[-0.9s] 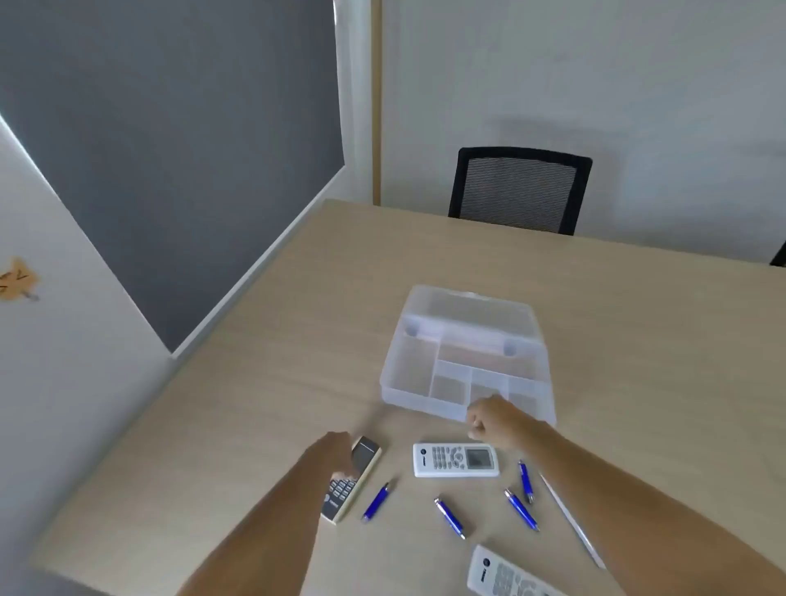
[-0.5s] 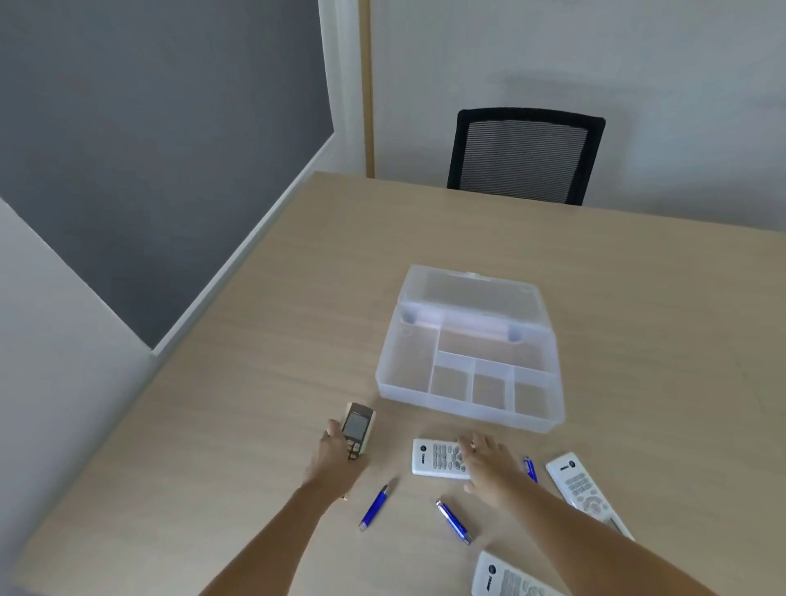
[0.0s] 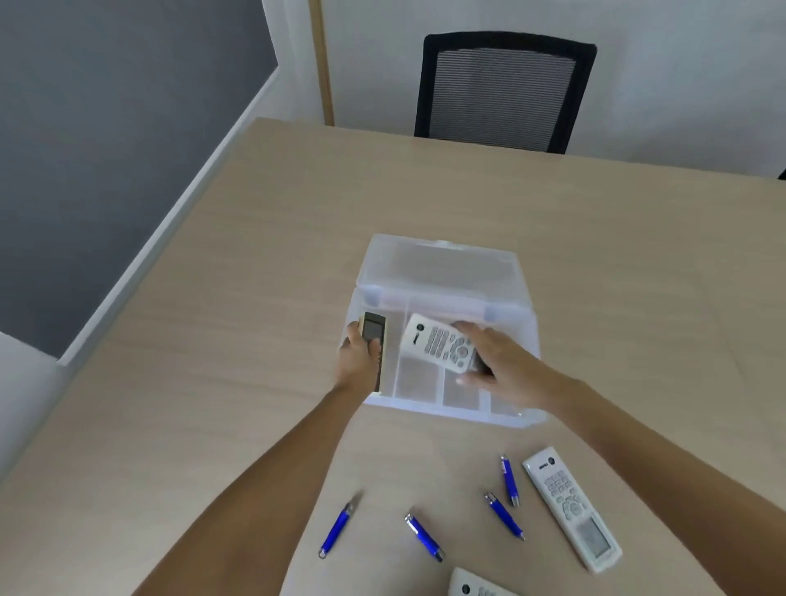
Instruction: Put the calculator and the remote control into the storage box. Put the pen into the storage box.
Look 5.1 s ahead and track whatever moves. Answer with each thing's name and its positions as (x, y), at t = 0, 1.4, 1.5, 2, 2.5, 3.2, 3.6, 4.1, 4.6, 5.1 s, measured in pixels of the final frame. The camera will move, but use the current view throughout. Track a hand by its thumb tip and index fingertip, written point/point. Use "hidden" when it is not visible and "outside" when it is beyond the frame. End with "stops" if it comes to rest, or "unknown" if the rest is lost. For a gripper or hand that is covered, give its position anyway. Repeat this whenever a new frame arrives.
dark calculator with cream edges: (371, 348) (386, 363) stops
white remote control: (484, 587) outside outside (476, 340) (448, 336) hidden hidden hidden hidden hidden
white remote control: (571, 509) (573, 508) (584, 511) (624, 396) (538, 324) (441, 332) (446, 333) stops
blue pen: (338, 527) (338, 527) (338, 527) (338, 527) (338, 527) (338, 527) (338, 527) (345, 520) (422, 512) (410, 413)
blue pen: (424, 536) (424, 536) (424, 536) (424, 536) (424, 536) (424, 536) (424, 536) (424, 536) (425, 510) (413, 410)
blue pen: (504, 515) (504, 515) (504, 515) (504, 515) (504, 515) (504, 515) (504, 515) (504, 515) (493, 519) (495, 389)
blue pen: (510, 480) (510, 480) (510, 480) (510, 480) (510, 480) (510, 480) (510, 480) (514, 476) (500, 513) (501, 382)
left hand: (373, 342)/(358, 329) outside/(502, 575) outside/(499, 576) (495, 362)/(483, 330) (459, 337)/(462, 323) (339, 342)/(335, 309) (344, 337)/(324, 316) (349, 519)/(346, 521) (425, 512)/(411, 497) (413, 413)/(421, 403)
right hand: (460, 379)/(457, 330) (574, 556)/(602, 531) (586, 558)/(616, 540) (616, 409)/(620, 399) (552, 320)/(542, 324) (451, 322)/(447, 321) (455, 336)/(457, 313) (519, 487)/(523, 473) (504, 527)/(505, 536) (498, 397)/(504, 393)

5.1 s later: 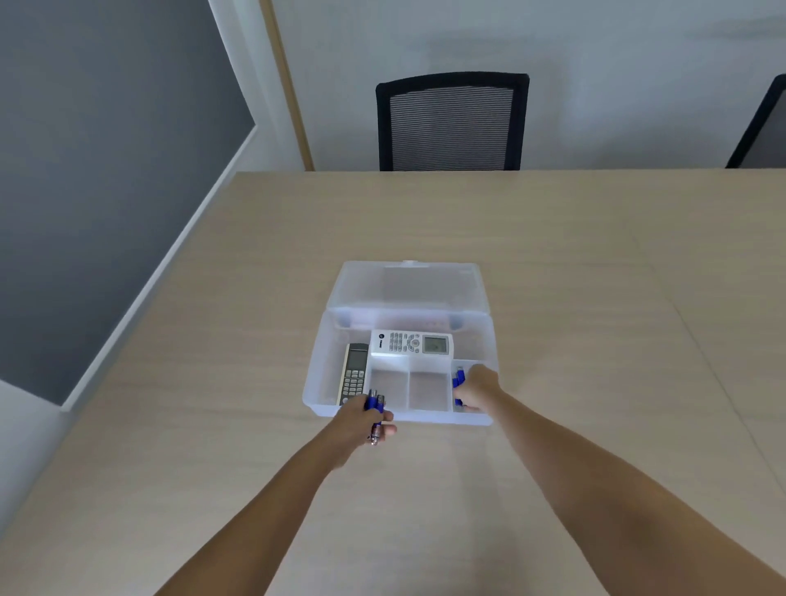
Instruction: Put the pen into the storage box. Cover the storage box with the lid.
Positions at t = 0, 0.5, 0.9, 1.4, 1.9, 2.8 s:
blue pen: (373, 415) (421, 397) (459, 382) (459, 382) (459, 382) hidden
blue pen: (377, 413) (427, 397) (465, 384) (465, 384) (465, 384) hidden
blue pen: (457, 388) (467, 387) (475, 386) (475, 386) (475, 386) hidden
blue pen: (461, 381) (473, 385) (484, 388) (484, 388) (484, 388) hidden
clear plastic storage box with hinged lid: (404, 351) (404, 351) (404, 351) (419, 351) (418, 339) (413, 363)
left hand: (378, 416)/(386, 407) (469, 398)/(480, 396) (459, 385)/(458, 367) (374, 409)/(314, 355) (372, 401)/(315, 357) (367, 407)/(323, 376)
right hand: (462, 396)/(464, 391) (501, 336)/(503, 337) (477, 304)/(493, 301) (467, 313)/(479, 311) (500, 254)/(485, 266) (463, 413)/(499, 383)

